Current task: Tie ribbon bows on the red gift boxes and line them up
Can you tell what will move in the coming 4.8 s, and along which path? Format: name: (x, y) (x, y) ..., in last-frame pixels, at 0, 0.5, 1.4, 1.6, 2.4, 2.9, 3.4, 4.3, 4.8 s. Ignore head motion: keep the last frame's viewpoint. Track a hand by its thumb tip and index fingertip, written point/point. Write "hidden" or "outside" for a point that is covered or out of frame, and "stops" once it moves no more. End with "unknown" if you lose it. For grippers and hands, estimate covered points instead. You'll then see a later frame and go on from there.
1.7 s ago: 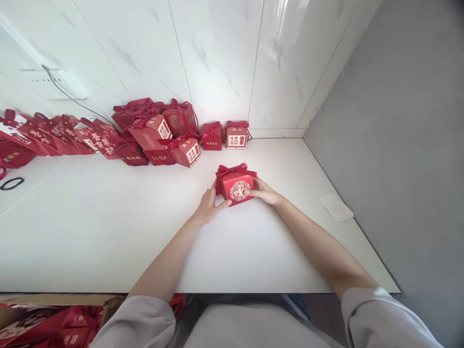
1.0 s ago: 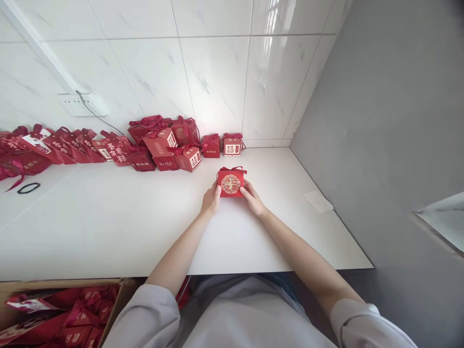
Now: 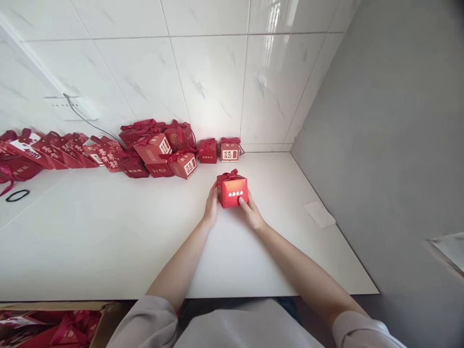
red gift box with round gold emblem and ribbon bow: (232, 190) (226, 192) (224, 188) (223, 189) (220, 185) (217, 184) (218, 184) (228, 193) (222, 188)
left hand: (218, 188)/(221, 180) (216, 192)/(224, 188) (215, 194)/(218, 188) (208, 191)/(223, 192) (203, 190)/(227, 192) (202, 189)/(224, 192) (201, 189)/(225, 193) (220, 199)/(221, 187) (203, 190)/(206, 186)
right hand: (240, 197)/(240, 183) (237, 202)/(239, 183) (237, 206)/(238, 193) (242, 199)/(241, 192) (234, 206)/(233, 194) (233, 208)/(229, 210) (232, 208)/(229, 210) (233, 208)/(243, 184) (246, 197)/(246, 196)

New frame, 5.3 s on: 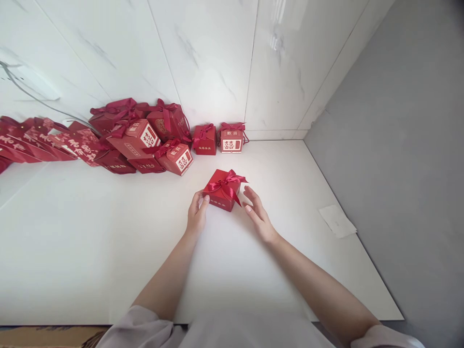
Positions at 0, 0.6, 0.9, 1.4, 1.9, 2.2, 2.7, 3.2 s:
red gift box with round gold emblem and ribbon bow: (223, 189) (221, 186) (220, 188) (226, 198) (226, 207) stops
left hand: (208, 195)/(210, 190) (228, 207)/(201, 184) (224, 208)/(205, 185) (225, 218)/(215, 187) (223, 227)/(220, 191) (223, 228)/(221, 193) (221, 220)/(218, 189) (231, 222)/(211, 185)
right hand: (245, 207)/(246, 187) (226, 237)/(230, 201) (241, 215)/(241, 197) (242, 210)/(242, 192) (235, 226)/(244, 188) (235, 226)/(242, 190) (236, 223)/(245, 190) (230, 227)/(238, 206)

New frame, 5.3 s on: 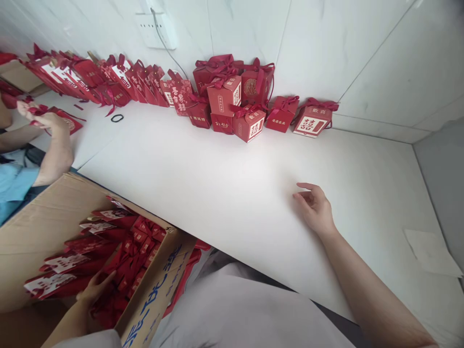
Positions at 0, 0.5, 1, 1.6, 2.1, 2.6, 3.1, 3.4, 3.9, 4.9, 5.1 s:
red gift box with white double-happiness label and ribbon bow: (249, 123) (249, 123) (249, 123) (249, 118) (277, 154) (290, 170) (297, 173) (299, 177) (287, 180) stops
right hand: (297, 195)/(298, 186) (296, 192)/(295, 185) (296, 189)/(295, 183) (297, 187)/(294, 181) (306, 183)/(300, 179) (315, 183)/(313, 174) (333, 179)/(348, 161) (331, 180)/(326, 175) (320, 206)/(312, 200) (310, 202)/(302, 198) (302, 202)/(306, 195)

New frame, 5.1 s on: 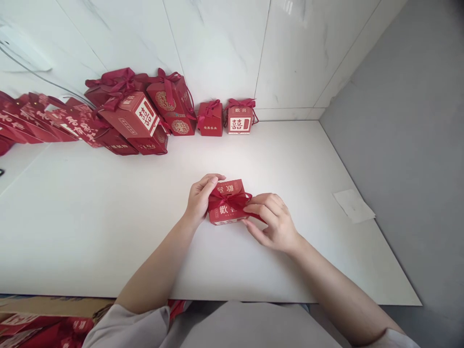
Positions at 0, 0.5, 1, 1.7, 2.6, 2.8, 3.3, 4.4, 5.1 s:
red gift box with white double-happiness label and ribbon bow: (227, 202) (232, 203) (233, 204) (233, 204) (234, 203) (236, 204) (242, 206) stops
left hand: (217, 177)/(224, 181) (218, 179)/(228, 194) (220, 179)/(229, 192) (215, 179)/(216, 203) (216, 205)/(213, 210) (225, 216)/(222, 221) (224, 213)/(217, 223) (226, 221)/(228, 227) (227, 226)/(224, 229)
right hand: (245, 219)/(244, 213) (237, 208)/(240, 207) (239, 207)/(240, 211) (254, 220)/(253, 220) (260, 197)/(250, 203) (258, 203)/(252, 211) (262, 198)/(269, 215) (267, 211)/(250, 188) (261, 211)/(248, 188)

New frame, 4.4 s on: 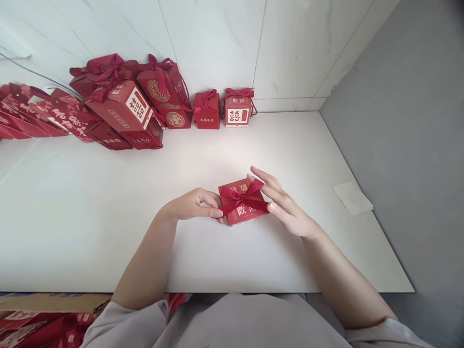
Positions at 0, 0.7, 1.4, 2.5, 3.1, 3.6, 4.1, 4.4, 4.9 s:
left hand: (223, 216)/(225, 222) (225, 222)/(222, 224) (230, 218)/(222, 226) (237, 197)/(235, 191) (243, 198)/(240, 197) (227, 198)/(236, 192) (228, 197)/(230, 185) (221, 195)/(216, 212) (239, 210)/(232, 225)
right hand: (265, 206)/(247, 183) (259, 206)/(246, 182) (259, 198)/(245, 187) (255, 203)/(246, 198) (250, 206)/(241, 189) (251, 204)/(242, 189) stops

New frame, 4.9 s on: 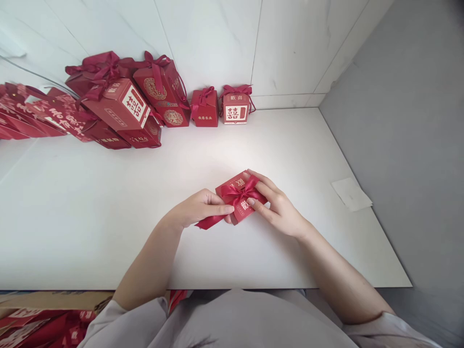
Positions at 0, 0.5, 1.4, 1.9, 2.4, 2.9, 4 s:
left hand: (237, 207)/(230, 222) (231, 206)/(218, 222) (212, 178)/(210, 183) (235, 195)/(225, 207) (239, 202)/(223, 208) (226, 192)/(227, 205) (227, 182)/(232, 191)
right hand: (250, 200)/(242, 189) (254, 196)/(241, 183) (250, 202)/(240, 191) (248, 203)/(240, 186) (245, 207)/(237, 191) (255, 208)/(244, 197) (263, 206)/(266, 220)

